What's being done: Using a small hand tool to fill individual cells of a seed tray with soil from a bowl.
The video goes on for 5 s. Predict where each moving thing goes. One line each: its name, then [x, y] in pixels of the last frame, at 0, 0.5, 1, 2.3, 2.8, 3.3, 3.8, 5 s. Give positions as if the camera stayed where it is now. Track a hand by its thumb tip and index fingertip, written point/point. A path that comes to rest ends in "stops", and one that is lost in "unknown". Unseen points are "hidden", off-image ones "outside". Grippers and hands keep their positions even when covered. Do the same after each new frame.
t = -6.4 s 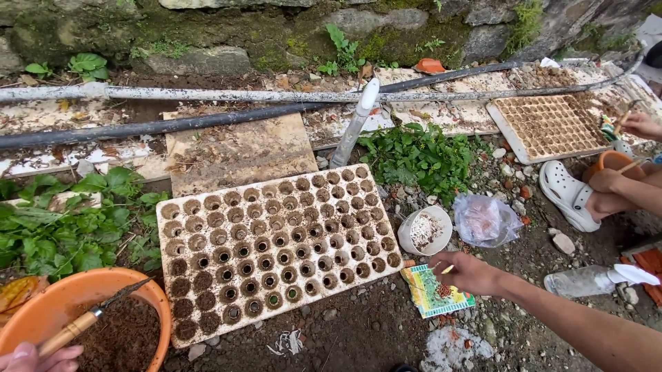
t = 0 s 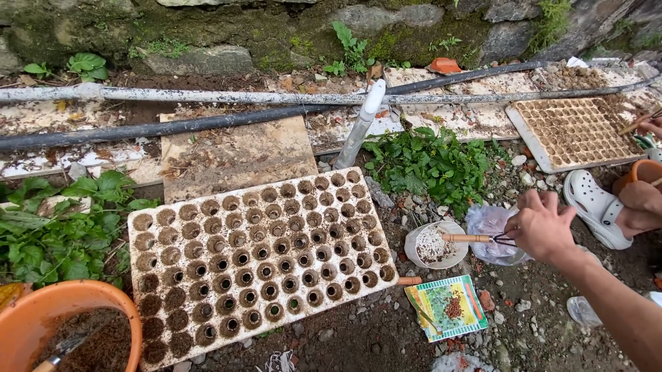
narrow mini trowel with wooden handle: hidden hidden hidden [46, 332] [43, 334] [45, 332] [43, 336] outside
wide mini shovel with wooden handle: [403, 281] [403, 281] [403, 281] [403, 281] [413, 292] [422, 304] [457, 272] [193, 363]
mini rake with wooden handle: [480, 239] [454, 251] [441, 250] [426, 252] [426, 252] [426, 252] [426, 252] hidden
right hand: [508, 239]/[506, 235] [478, 253]/[476, 253] [443, 246]/[451, 247] [406, 285]/[398, 237] [399, 272]/[392, 237] [435, 305]/[434, 266] [483, 263]/[481, 283] outside

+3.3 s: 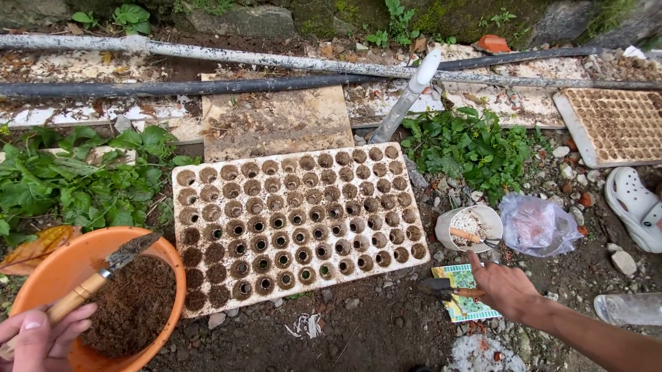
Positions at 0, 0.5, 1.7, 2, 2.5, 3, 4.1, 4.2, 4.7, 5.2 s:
narrow mini trowel with wooden handle: [97, 280] [88, 284] outside outside outside outside outside outside outside outside
wide mini shovel with wooden handle: [453, 290] [499, 261] [230, 324] [161, 298] [150, 304] [139, 309] [137, 313] [129, 312] [134, 317] [123, 302]
left hand: [28, 320]/[40, 310] [23, 296]/[41, 284] outside outside outside outside outside outside outside outside
right hand: [471, 293]/[473, 253] [537, 255]/[530, 275] [217, 360]/[209, 345] [163, 330]/[136, 322] [124, 322]/[113, 321] [127, 326]/[121, 337] [121, 332]/[113, 333] [101, 328]/[98, 342] [109, 333]/[104, 337] [90, 319]/[95, 322]

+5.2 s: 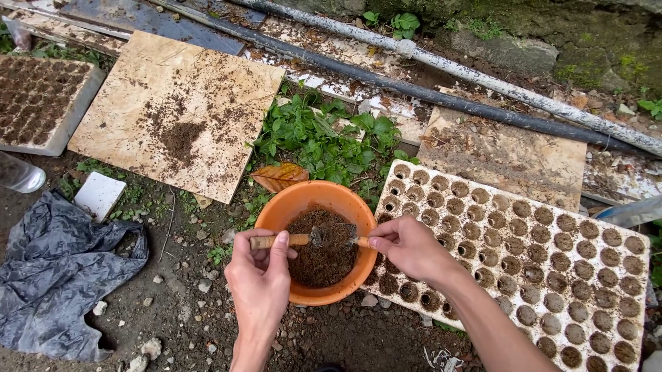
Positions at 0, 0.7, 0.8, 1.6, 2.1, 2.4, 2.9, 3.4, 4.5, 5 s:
narrow mini trowel with wooden handle: [297, 240] [394, 225] [402, 221] [394, 219] [397, 216] [397, 215] [397, 218] [400, 220] [408, 219] [409, 216]
wide mini shovel with wooden handle: [355, 241] [453, 237] [453, 234] [438, 233] [438, 233] [438, 235] [437, 235] [438, 235] [445, 237] [450, 237]
left hand: [284, 241]/[275, 234] [388, 225]/[383, 221] [395, 221]/[389, 217] [390, 220]/[385, 215] [395, 218]/[391, 211] [391, 220]/[388, 211] [396, 220]/[393, 211] [402, 223]/[399, 216] [395, 226]/[404, 216] [399, 221]/[403, 215]
right hand: [372, 243]/[366, 246] [472, 245]/[463, 245] [469, 242]/[460, 240] [456, 245]/[449, 248] [452, 245]/[446, 244] [452, 245]/[446, 244] [451, 244]/[445, 246] [453, 245]/[447, 248] [459, 251]/[453, 253] [462, 250]/[456, 255]

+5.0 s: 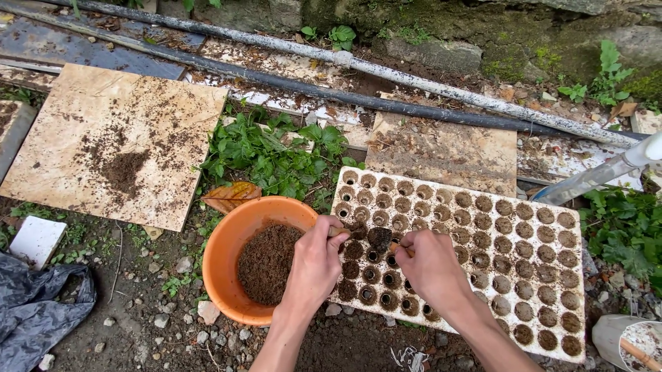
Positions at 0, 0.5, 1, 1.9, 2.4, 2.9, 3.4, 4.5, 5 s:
narrow mini trowel with wooden handle: [345, 230] [347, 225] [351, 227] [350, 231] [349, 227] [347, 224] [329, 215] [343, 228] [349, 232]
wide mini shovel with wooden handle: [390, 245] [394, 246] [403, 245] [403, 247] [409, 247] [417, 248] [426, 251] stops
left hand: [337, 236]/[339, 230] [331, 233]/[341, 222] [338, 233]/[342, 223] [335, 241]/[345, 231] [335, 236]/[348, 228] [329, 241]/[345, 226] [323, 219]/[326, 210] [345, 228]/[339, 220] [346, 232]/[344, 225]

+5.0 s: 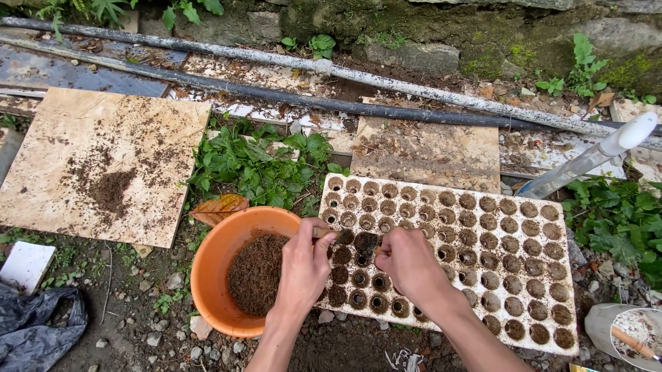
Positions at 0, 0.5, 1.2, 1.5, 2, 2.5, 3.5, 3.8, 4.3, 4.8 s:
narrow mini trowel with wooden handle: [331, 235] [272, 236] [259, 252] [254, 256] [273, 266] [247, 264] [202, 261] [205, 267] [169, 298] [145, 333]
wide mini shovel with wooden handle: [375, 248] [375, 263] [383, 260] [391, 253] [394, 266] [406, 285] stops
white foam seed tray: [444, 255] [444, 255] [444, 255] [444, 255] [444, 255] [444, 255] [444, 270] [449, 283] [442, 340] outside
orange bowl of soil: [253, 271] [253, 271] [253, 271] [253, 271] [253, 271] [290, 244] [242, 280] [242, 285] [213, 317] [198, 337]
left hand: [329, 235]/[326, 228] [262, 241]/[258, 233] [248, 260]/[239, 251] [245, 263]/[234, 255] [268, 278]/[262, 274] [293, 215]/[296, 206] [190, 275]/[193, 280] [190, 285]/[194, 291] [159, 317]/[162, 326] [134, 355]/[130, 366]
right hand: [384, 260]/[384, 267] [399, 265]/[397, 267] [424, 266]/[420, 262] [415, 269]/[411, 262] [434, 286]/[433, 294] [468, 269]/[467, 260] [413, 343]/[420, 248] [419, 358]/[401, 264] outside/[394, 301] outside/[393, 328]

